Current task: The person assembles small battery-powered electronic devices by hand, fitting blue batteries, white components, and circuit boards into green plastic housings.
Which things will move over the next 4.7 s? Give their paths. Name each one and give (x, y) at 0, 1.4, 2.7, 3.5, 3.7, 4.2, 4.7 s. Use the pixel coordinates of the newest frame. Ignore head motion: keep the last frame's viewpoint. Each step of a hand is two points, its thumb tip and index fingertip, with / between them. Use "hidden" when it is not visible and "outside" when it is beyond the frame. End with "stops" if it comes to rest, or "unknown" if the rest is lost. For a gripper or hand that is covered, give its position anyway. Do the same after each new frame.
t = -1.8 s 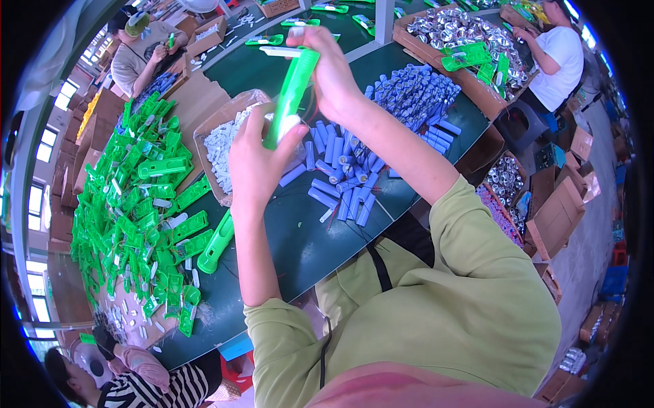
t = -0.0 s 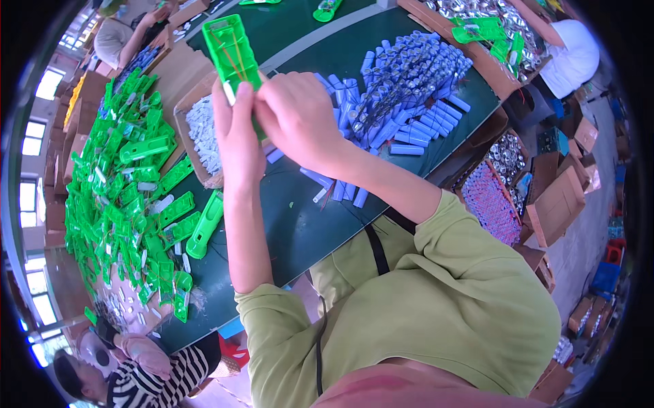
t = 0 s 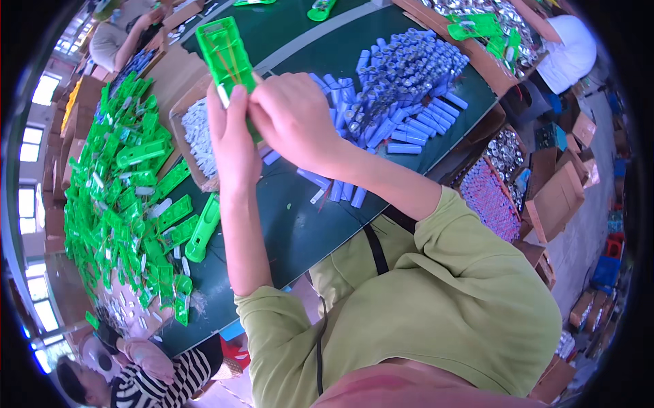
green plastic housing: (231, 71) (244, 77) (104, 175) (172, 100) (182, 97) (191, 98) (198, 98)
blue cylindrical battery: hidden (251, 61) (83, 164) (166, 84) (179, 82) (188, 81) (193, 82)
small white plastic strip: hidden hidden (190, 97) (159, 40) (173, 29) (178, 46) (179, 48)
left hand: (235, 91)/(236, 73) (252, 93)/(248, 72) (99, 172)/(104, 161) (170, 118)/(175, 98) (179, 117)/(179, 90) (191, 113)/(192, 92) (192, 113)/(200, 98)
right hand: (253, 105)/(260, 104) (238, 65)/(236, 40) (194, 101)/(191, 94) (167, 42)/(159, 34) (174, 37)/(157, 18) (186, 51)/(175, 23) (185, 49)/(176, 22)

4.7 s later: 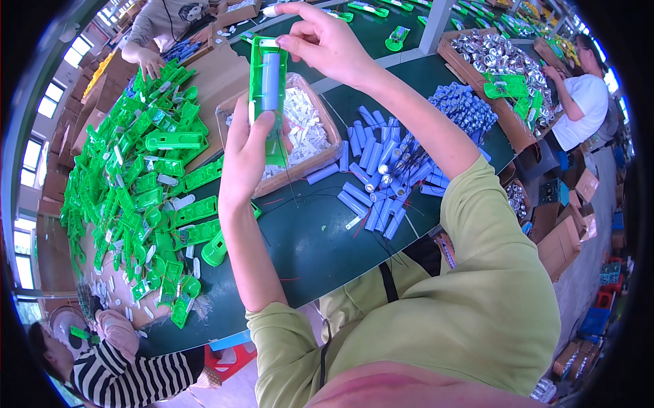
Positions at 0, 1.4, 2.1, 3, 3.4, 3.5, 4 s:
green plastic housing: (268, 99) (355, 52) (385, 52) stops
green plastic housing: hidden (162, 157) (170, 118) (165, 115) (230, 94) (240, 85) (280, 90)
blue cylindrical battery: (270, 82) (356, 47) (335, 47) hidden hidden hidden hidden
left hand: (269, 111)/(276, 99) (172, 173)/(176, 158) (113, 115)/(119, 104) (184, 129)/(170, 101) (249, 126)/(228, 92) (259, 121)/(239, 89) (269, 123)/(277, 99)
right hand: (277, 46)/(273, 16) (343, 33)/(354, 24) (225, 141)/(206, 118) (370, 27)/(308, 31) (267, 29)/(251, 52) (277, 21)/(268, 50) (311, 7)/(262, 41)

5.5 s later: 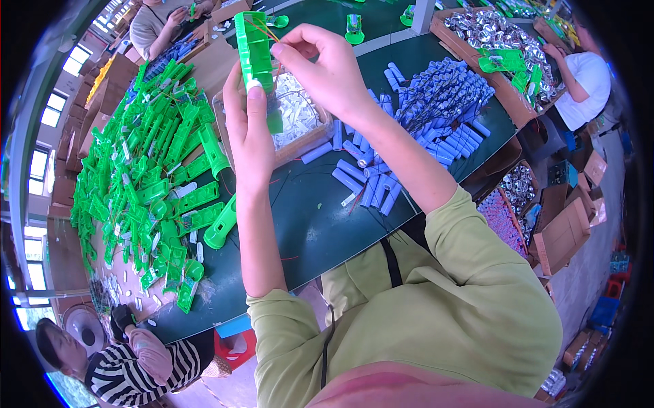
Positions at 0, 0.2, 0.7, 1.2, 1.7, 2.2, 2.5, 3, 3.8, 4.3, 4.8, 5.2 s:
green plastic housing: (256, 66) (245, 68) (249, 71) (258, 78) (267, 83) (274, 81) (272, 88) (118, 176) (190, 99) (229, 94) (234, 98) (245, 92)
blue cylindrical battery: (396, 72) (396, 72) (396, 72) (395, 72) (343, 41) (279, 60) (266, 68) (94, 170) (184, 84) (230, 79) (237, 76) (239, 71)
small white plastic strip: hidden hidden hidden hidden hidden hidden hidden (237, 96) (214, 55) (227, 32) (227, 39) (227, 40)
left hand: (256, 88)/(244, 65) (246, 89)/(239, 70) (255, 92)/(241, 76) (255, 92)/(251, 75) (273, 96)/(269, 76) (290, 96)/(271, 71) (280, 92)/(269, 77) (109, 179)/(116, 162) (201, 117)/(189, 91) (237, 112)/(218, 84) (239, 111)/(232, 86) (247, 100)/(239, 86)
right hand: (271, 58)/(277, 57) (267, 91)/(278, 90) (269, 106)/(275, 102) (390, 62)/(398, 60) (342, 40)/(337, 24) (272, 61)/(274, 40) (264, 65)/(273, 33) (237, 99)/(235, 96) (224, 60)/(219, 54) (239, 30)/(240, 25) (235, 34)/(242, 22) (248, 58)/(238, 39)

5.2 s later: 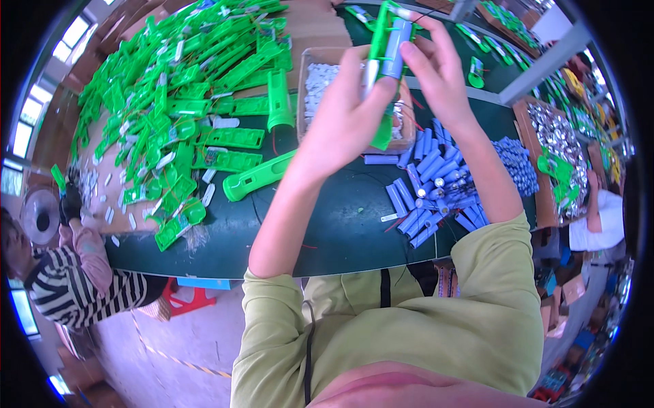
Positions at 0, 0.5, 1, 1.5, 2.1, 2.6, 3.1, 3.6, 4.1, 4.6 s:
green plastic housing: (387, 71) (438, 57) (484, 79) stops
green plastic housing: hidden (191, 103) (211, 56) (343, 40) (267, 13) (386, 34) (450, 97) (399, 51) (402, 48) (392, 54)
blue cylindrical battery: (396, 49) (440, 52) (433, 57) (433, 57) hidden hidden hidden hidden hidden hidden
left hand: (394, 82)/(382, 61) (200, 114)/(208, 97) (199, 52)/(196, 28) (345, 71)/(333, 16) (276, 32)/(275, 1) (369, 77)/(373, 37) (411, 113)/(422, 87) (381, 60)/(390, 48) (392, 66)/(394, 46) (390, 65)/(390, 47)
right hand: (409, 45)/(404, 19) (433, 40)/(440, 30) (405, 23)/(401, 12) (378, 105)/(339, 82) (485, 116)/(463, 78) (483, 52)/(439, 37) (517, 39)/(488, 24) (531, 64)/(481, 40) (405, 90)/(408, 94) (405, 72)/(401, 75)

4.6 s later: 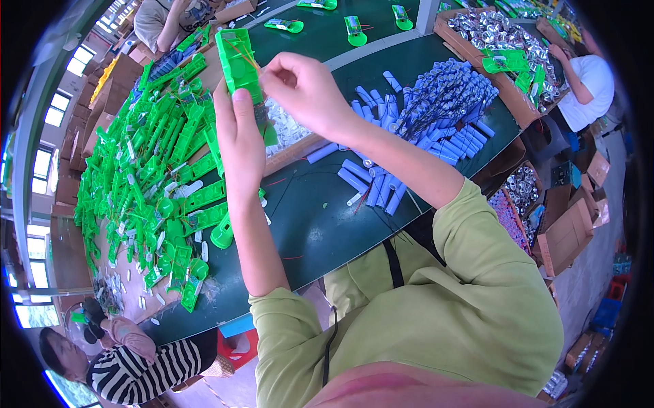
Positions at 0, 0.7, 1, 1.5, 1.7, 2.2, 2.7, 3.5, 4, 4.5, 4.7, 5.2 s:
green plastic housing: (242, 78) (245, 85) (259, 79) (278, 77) (281, 80) (278, 85) (138, 157) (173, 113) (235, 87) (243, 89) (243, 90) (251, 95)
blue cylindrical battery: (392, 82) (393, 81) (394, 81) (327, 57) (294, 69) (285, 67) (114, 150) (172, 106) (242, 77) (251, 76) (254, 78) (265, 79)
small white plastic strip: hidden hidden hidden hidden hidden hidden (243, 98) (242, 91) (265, 29) (245, 33) (246, 40) (253, 40)
left hand: (240, 90)/(240, 72) (248, 95)/(249, 79) (257, 96)/(255, 75) (284, 100)/(273, 74) (296, 101)/(282, 72) (296, 96)/(283, 73) (128, 157)/(138, 139) (186, 139)/(188, 102) (255, 114)/(245, 80) (261, 112)/(251, 79) (264, 111)/(255, 84) (268, 115)/(267, 89)
right hand: (261, 83)/(265, 85) (322, 77)/(325, 70) (392, 76)/(389, 71) (327, 54)/(317, 31) (295, 75)/(286, 44) (278, 74)/(288, 36) (248, 103)/(239, 97) (253, 86)/(241, 75) (269, 39)/(253, 22) (251, 28)/(260, 18) (250, 37)/(265, 32) (257, 38)/(237, 29)

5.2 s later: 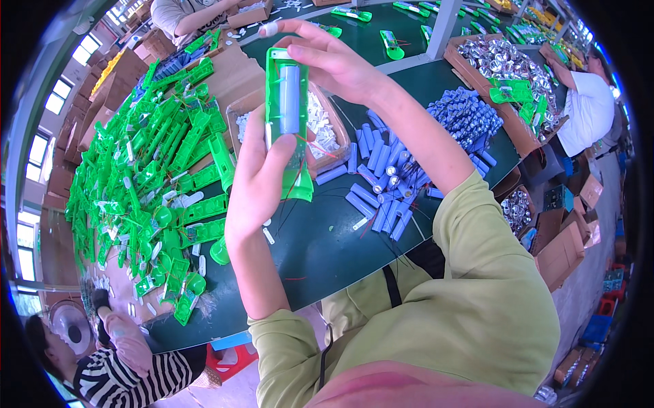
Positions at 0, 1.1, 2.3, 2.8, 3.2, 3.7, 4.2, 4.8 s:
green plastic housing: (287, 120) (313, 59) (361, 63) (361, 63) hidden hidden hidden hidden
green plastic housing: hidden hidden (212, 199) (197, 197) (331, 183) (359, 197) (396, 230) (371, 187)
blue cylindrical battery: (290, 99) (322, 42) (363, 64) hidden hidden hidden hidden hidden
left hand: (292, 138)/(290, 109) (177, 198)/(164, 178) (207, 244)/(162, 180) (218, 246)/(211, 172) (337, 232)/(327, 200) (361, 227)/(353, 208) (385, 248)/(371, 245) (371, 213)/(357, 182)
right hand: (286, 53)/(263, 39) (310, 31)/(303, 31) (284, 188)/(255, 186) (424, 242)/(391, 207) (404, 194)/(389, 204) (394, 175)/(385, 192) (425, 165)/(394, 163) (381, 198)/(383, 190)

